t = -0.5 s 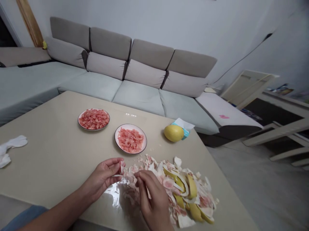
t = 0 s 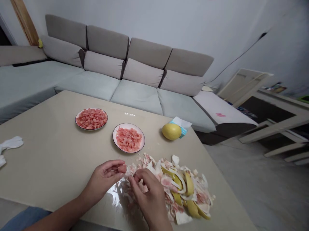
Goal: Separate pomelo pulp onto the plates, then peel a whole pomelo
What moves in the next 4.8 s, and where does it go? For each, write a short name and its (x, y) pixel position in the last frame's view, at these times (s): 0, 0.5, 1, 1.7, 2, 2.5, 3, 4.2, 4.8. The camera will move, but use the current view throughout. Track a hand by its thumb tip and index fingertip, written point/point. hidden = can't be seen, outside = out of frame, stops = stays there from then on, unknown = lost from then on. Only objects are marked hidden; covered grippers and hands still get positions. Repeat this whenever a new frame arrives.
small pink pomelo segment: (123, 169) (125, 172) (125, 180) (126, 181) (127, 181) (124, 188) (125, 177) (125, 176) (123, 178)
left hand: (125, 174)/(124, 163) (125, 174)/(125, 171) (127, 177)/(133, 174) (128, 178)/(132, 176) (128, 179)/(132, 177) (127, 185)/(127, 184) (123, 174)/(126, 171) (126, 177)/(128, 173) (125, 175)/(128, 177)
right hand: (134, 176)/(136, 184) (140, 179)/(138, 179) (139, 183)/(134, 179) (132, 184)/(128, 188) (131, 182)/(128, 187) (136, 177)/(136, 178) (133, 182)/(129, 180) (131, 175)/(127, 182) (130, 180)/(128, 197)

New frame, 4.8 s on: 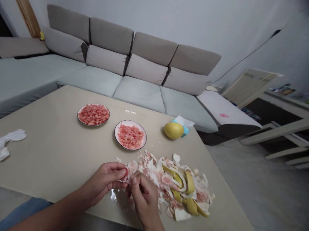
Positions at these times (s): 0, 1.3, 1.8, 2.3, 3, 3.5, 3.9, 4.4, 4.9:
small pink pomelo segment: (125, 175) (120, 172) (123, 171) (125, 179) (126, 182) (129, 180) (127, 180) stops
left hand: (127, 171)/(130, 173) (124, 175)/(124, 173) (124, 175)/(126, 172) (124, 180)/(126, 183) (125, 183)/(127, 184) (125, 182)/(129, 186) (129, 180)/(130, 174) (131, 183)/(129, 178) (129, 182)/(129, 177)
right hand: (133, 177)/(130, 192) (145, 177)/(149, 184) (137, 176)/(133, 172) (131, 183)/(126, 182) (130, 183)/(129, 188) (131, 177)/(131, 186) (131, 178)/(130, 185) (133, 178)/(132, 188) (136, 175)/(130, 178)

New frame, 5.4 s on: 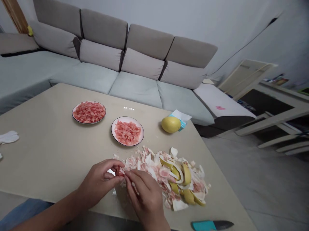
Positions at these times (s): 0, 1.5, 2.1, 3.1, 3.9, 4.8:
left hand: (121, 177)/(124, 168) (123, 179)/(128, 172) (126, 177)/(126, 168) (124, 170)/(124, 167) (125, 176)/(123, 171) (123, 177)/(120, 176)
right hand: (130, 179)/(125, 173) (130, 180)/(124, 182) (135, 176)/(131, 179) (141, 171)/(136, 174) (129, 179)/(124, 173) (129, 173)/(126, 174)

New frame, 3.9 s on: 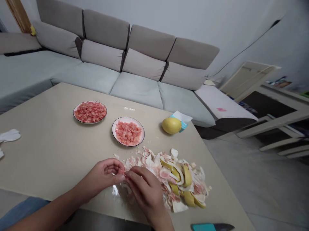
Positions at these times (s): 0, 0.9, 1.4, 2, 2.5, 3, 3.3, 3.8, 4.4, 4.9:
left hand: (125, 176)/(123, 171) (123, 178)/(121, 176) (124, 172)/(124, 172) (117, 171)/(121, 174) (117, 175)/(121, 180) (119, 174)/(122, 178) (118, 173)/(120, 174) (117, 170)/(118, 173) (121, 170)/(120, 175) (119, 171)/(120, 173)
right hand: (130, 179)/(124, 173) (130, 173)/(126, 174) (127, 172)/(125, 171) (125, 171)/(124, 164) (123, 173)/(121, 170) (124, 174)/(121, 172) (124, 174)/(121, 172) (120, 179)/(118, 180) (126, 168)/(120, 167) (122, 174)/(120, 177)

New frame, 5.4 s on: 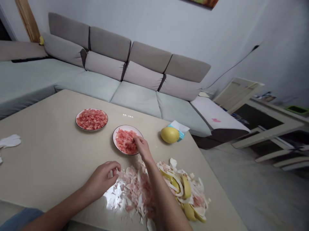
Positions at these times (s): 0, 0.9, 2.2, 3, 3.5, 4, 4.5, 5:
small pink pomelo segment: (118, 179) (111, 173) (127, 189) (128, 186) (127, 188) (127, 192) (128, 188) (127, 186)
left hand: (119, 173)/(121, 175) (112, 155)/(120, 162) (128, 191)/(130, 189) (129, 191)/(128, 187) (129, 189)/(125, 187) (127, 194)/(125, 191) (128, 184)/(127, 187) (126, 187)/(128, 185)
right hand: (135, 137)/(132, 143) (128, 169)/(125, 162) (128, 192)/(128, 195) (132, 190)/(130, 186) (129, 191)/(128, 186) (130, 195)/(127, 192) (132, 190)/(130, 184) (128, 187)/(127, 185)

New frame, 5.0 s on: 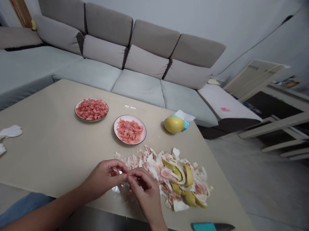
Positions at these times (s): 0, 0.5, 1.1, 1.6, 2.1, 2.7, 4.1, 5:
small pink pomelo segment: (127, 175) (127, 177) (126, 176) (128, 174) (125, 175) (125, 173) (122, 165) (126, 168)
left hand: (127, 176)/(128, 174) (124, 180)/(127, 179) (127, 175)/(127, 175) (129, 173)/(127, 173) (128, 170)/(126, 176) (127, 170)/(122, 182) (124, 158)/(122, 172) (127, 166)/(127, 172)
right hand: (128, 176)/(127, 174) (127, 177)/(127, 179) (129, 175)/(128, 176) (130, 174)/(129, 174) (130, 175)/(127, 174) (129, 174)/(127, 172) (127, 169)/(123, 161) (130, 172)/(125, 167)

